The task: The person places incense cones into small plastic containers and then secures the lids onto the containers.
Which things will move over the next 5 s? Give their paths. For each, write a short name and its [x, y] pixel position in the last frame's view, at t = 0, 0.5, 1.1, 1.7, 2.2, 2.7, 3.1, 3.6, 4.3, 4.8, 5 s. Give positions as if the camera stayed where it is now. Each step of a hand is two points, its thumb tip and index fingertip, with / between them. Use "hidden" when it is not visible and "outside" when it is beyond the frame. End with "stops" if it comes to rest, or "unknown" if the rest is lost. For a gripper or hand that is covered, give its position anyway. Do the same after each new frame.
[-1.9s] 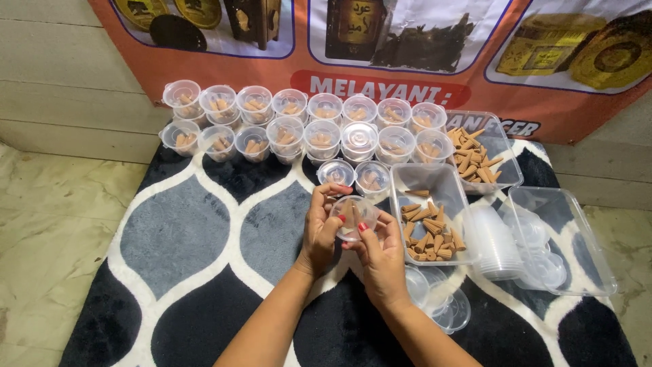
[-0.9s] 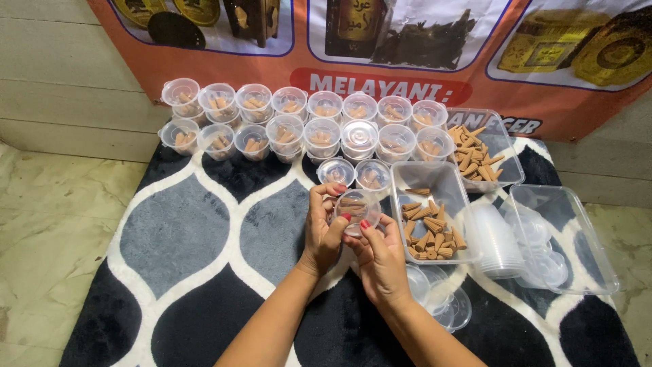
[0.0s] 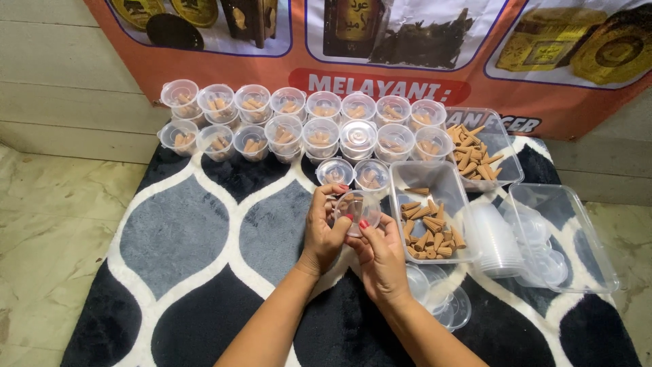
left hand: [346, 219]/[344, 195] [348, 216]/[340, 195] [341, 209]/[343, 202] [346, 208]/[340, 201] [337, 212]/[338, 203] [345, 209]/[345, 204] [345, 217]/[338, 201] [344, 209]/[344, 190] [340, 207]/[341, 191] [346, 215]/[336, 193] [339, 207]/[337, 190]

